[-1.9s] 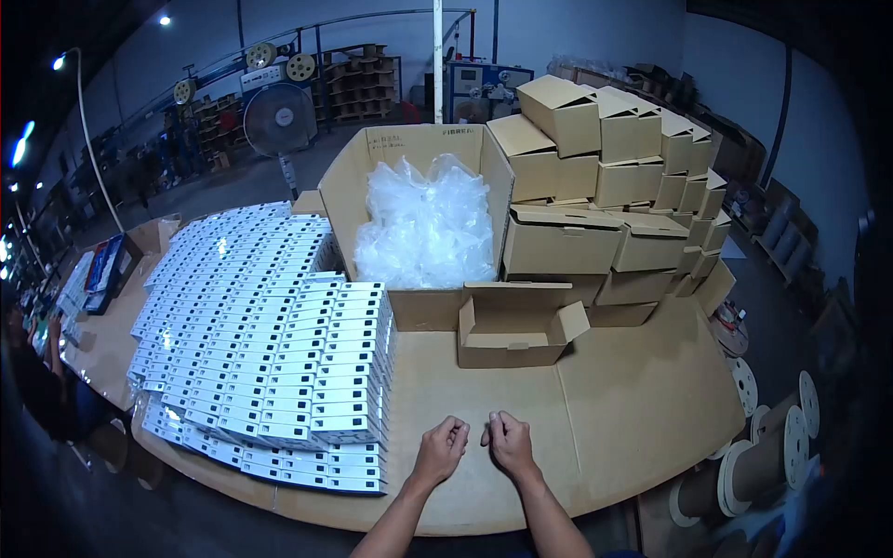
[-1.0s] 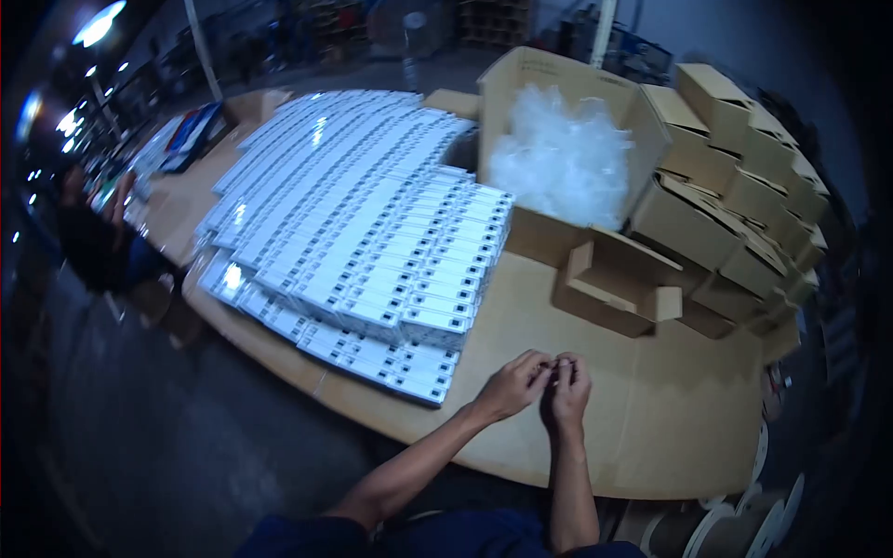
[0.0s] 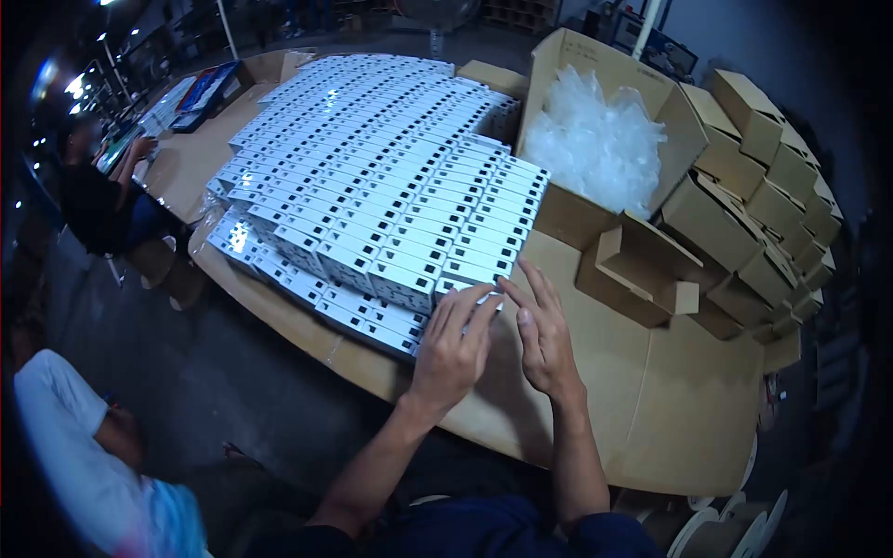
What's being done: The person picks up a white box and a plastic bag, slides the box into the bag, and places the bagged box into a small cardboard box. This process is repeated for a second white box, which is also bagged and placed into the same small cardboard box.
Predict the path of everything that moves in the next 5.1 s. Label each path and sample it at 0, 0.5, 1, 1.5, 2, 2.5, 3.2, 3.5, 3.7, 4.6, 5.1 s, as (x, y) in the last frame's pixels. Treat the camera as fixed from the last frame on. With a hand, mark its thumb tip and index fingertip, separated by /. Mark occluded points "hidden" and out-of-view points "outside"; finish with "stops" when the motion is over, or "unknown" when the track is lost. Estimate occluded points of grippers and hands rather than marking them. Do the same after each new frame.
white box with logo: (467, 290) (486, 332) (588, 271) (661, 110) (658, 87) (656, 85) (727, 103) (679, 297) (628, 364) (622, 373) (630, 390)
clear plastic bag: hidden hidden hidden hidden (607, 61) (618, 71) (688, 85) (638, 306) (606, 368) (618, 378) (618, 365)
left hand: (486, 328)/(497, 298) (482, 361)/(506, 341) (592, 337)/(611, 320) (571, 82)/(572, 82) (599, 38)/(600, 34) (593, 45)/(588, 44) (675, 56)/(654, 71) (643, 315)/(623, 278) (601, 368)/(584, 315) (621, 381)/(629, 367) (612, 380)/(591, 314)
right hand: (521, 310)/(507, 281) (559, 321)/(548, 290) (603, 300)/(594, 273) (656, 124)/(648, 104) (628, 83)/(652, 73) (643, 77)/(643, 84) (715, 106)/(702, 106) (657, 327)/(652, 321) (609, 389)/(612, 379) (610, 391)/(612, 385) (614, 399)/(618, 390)

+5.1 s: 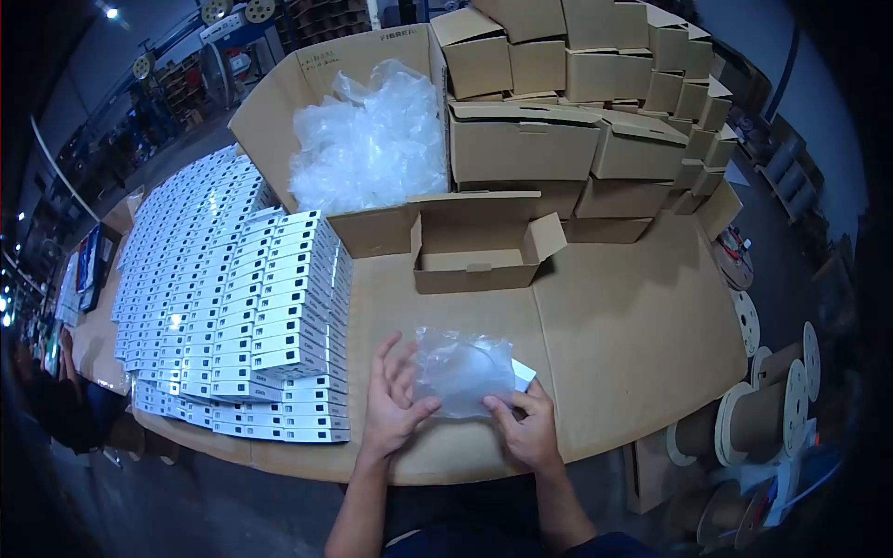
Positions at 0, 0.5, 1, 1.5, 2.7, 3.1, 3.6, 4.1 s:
white box with logo: (511, 378) (512, 334) (409, 361) (422, 365) (420, 380) (422, 383) (421, 381) (430, 382)
clear plastic bag: (462, 371) (435, 394) (434, 408) (436, 398) (419, 375) stops
left hand: (443, 401)/(401, 336) (437, 419)/(423, 390) (432, 423)/(420, 394) (439, 414)/(425, 383) (372, 372)/(391, 346) (416, 390)/(415, 365) (391, 371)/(404, 372) (407, 386)/(389, 349)
right hand: (484, 404)/(486, 390) (527, 355)/(535, 315) (447, 367)/(422, 358) (463, 356)/(432, 351) (442, 382)/(450, 346) (436, 389)/(431, 377) (435, 398)/(424, 378) (443, 390)/(440, 368)

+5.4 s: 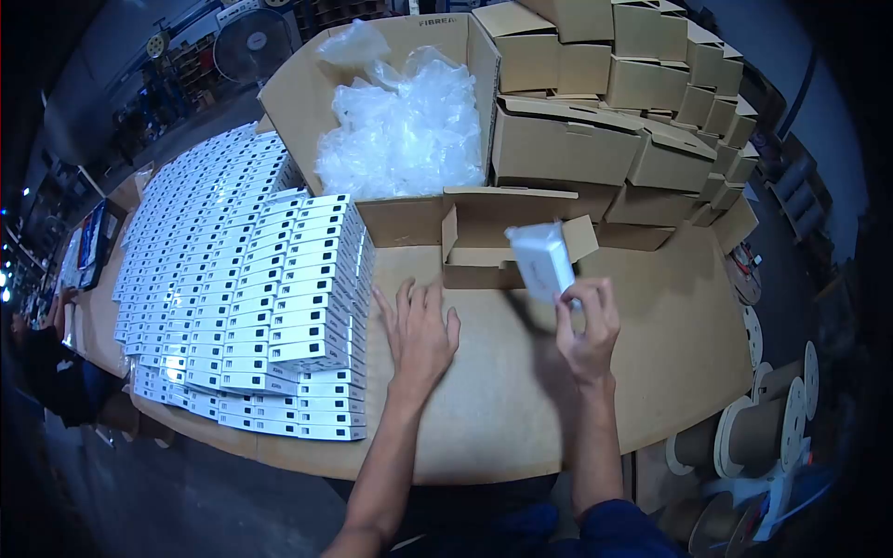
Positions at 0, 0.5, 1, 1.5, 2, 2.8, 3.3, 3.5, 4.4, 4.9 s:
white box with logo: (544, 262) (553, 232) (552, 245) stops
clear plastic bag: (540, 258) (553, 228) (552, 242) stops
white box with logo: (299, 352) (299, 352) (299, 352) (299, 352) (299, 352) (343, 356) (408, 80) (409, 61) (463, 155) (501, 347)
clear plastic bag: (352, 45) (352, 45) (352, 45) (352, 45) (352, 45) (352, 45) (362, 31) (371, 34) (388, 174) (436, 381)
left hand: (448, 320)/(440, 274) (460, 296)/(444, 246) (449, 297)/(442, 249) (449, 345)/(448, 311) (323, 394)/(306, 361) (351, 418)/(352, 393) (346, 59)/(346, 44) (356, 45)/(354, 35) (396, 217)/(332, 179) (424, 386)/(374, 352)
right hand: (559, 302)/(566, 295) (562, 249)/(566, 234) (558, 254)/(562, 251) (502, 283)/(502, 249) (360, 358)/(314, 333) (371, 351)/(355, 303) (409, 71)/(394, 73) (405, 51)/(392, 50) (429, 163)/(420, 171) (476, 386)/(480, 377)

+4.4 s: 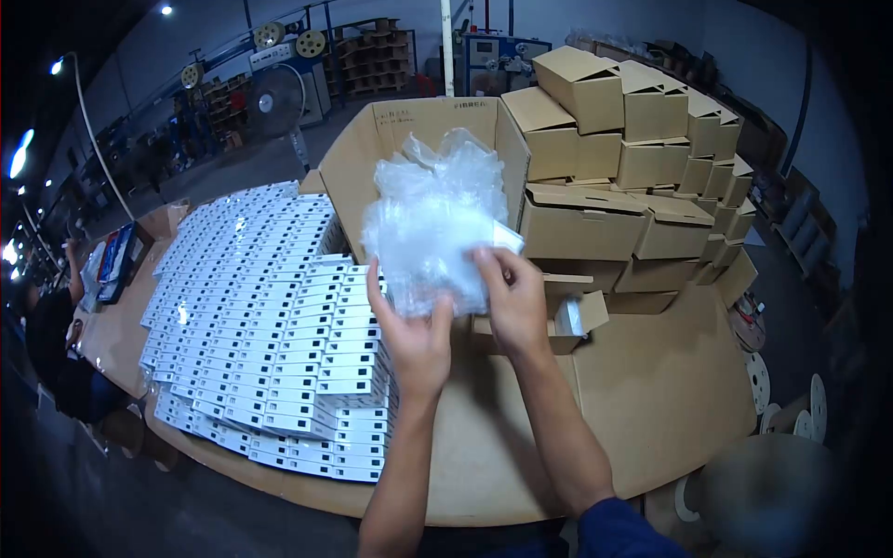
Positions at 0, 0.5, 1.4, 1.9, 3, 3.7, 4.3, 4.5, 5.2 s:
white box with logo: (500, 244) (524, 403) (509, 427) (529, 427) (512, 384) (472, 399) (473, 403) (477, 421) (477, 429)
clear plastic bag: (433, 254) (467, 431) (480, 446) (474, 429) (482, 443) (478, 440) (473, 431) (476, 417) (477, 428)
left hand: (447, 296)/(393, 258) (461, 433)/(420, 404) (475, 440)/(465, 435) (487, 448)/(448, 399) (484, 469)/(464, 426) (474, 444)/(462, 410) (434, 416)/(449, 400) (437, 411)/(451, 391) (464, 427)/(469, 424)
right hand: (475, 253)/(465, 257) (502, 434)/(506, 427) (486, 453)/(491, 444) (505, 447)/(508, 444) (533, 392)/(532, 373) (523, 383)/(487, 382) (507, 411)/(505, 406) (513, 409)/(512, 399) (494, 429)/(488, 422)

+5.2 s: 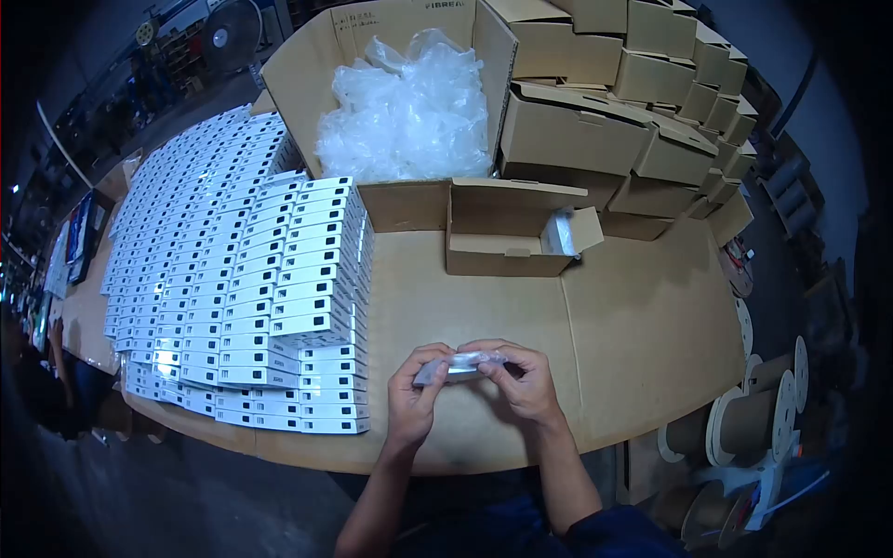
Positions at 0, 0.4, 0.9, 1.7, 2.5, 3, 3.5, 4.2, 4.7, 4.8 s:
white box with logo: (459, 367) (464, 364) (478, 360) (482, 362) (516, 291) (558, 218) (551, 230) (541, 230) (537, 237) (537, 237)
clear plastic bag: (459, 364) (464, 361) (464, 357) (475, 362) (511, 287) (557, 213) (550, 226) (539, 228) stops
left hand: (444, 366)/(450, 361) (438, 357)/(447, 357) (411, 352)/(428, 347) (462, 374)/(460, 354) (453, 317)/(446, 271) (462, 292)/(463, 243) (453, 294)/(461, 246) (437, 293)/(440, 281) (358, 379)/(346, 357) (332, 380)/(316, 353)
right hand: (479, 366)/(472, 359) (486, 383)/(479, 361) (494, 368)/(493, 347) (496, 374)/(498, 346) (537, 314)/(547, 307) (570, 246)/(576, 237) (555, 242)/(560, 238) (547, 245)/(548, 245) (383, 340)/(351, 304) (372, 344)/(332, 309)

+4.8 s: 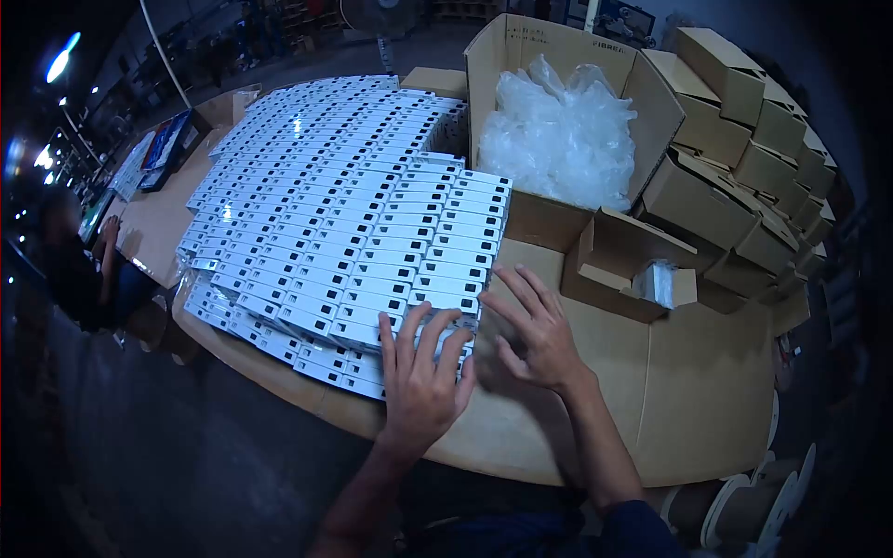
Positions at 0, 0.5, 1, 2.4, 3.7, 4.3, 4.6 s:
white box with logo: (442, 303) (443, 299) (517, 320) (631, 88) (687, 211) (606, 372) (613, 378)
clear plastic bag: hidden hidden hidden (570, 86) (632, 180) (566, 376) (560, 388)
left hand: (466, 362)/(466, 333) (456, 345)/(461, 316) (512, 361)/(531, 339) (552, 76)/(559, 81) (551, 32)/(561, 48) (528, 365)/(537, 377) (571, 421)/(565, 387)
right hand: (506, 338)/(487, 296) (502, 334)/(482, 295) (561, 329)/(538, 285) (609, 96)/(619, 74) (670, 222)/(653, 223) (584, 400)/(579, 391) (586, 408)/(585, 403)

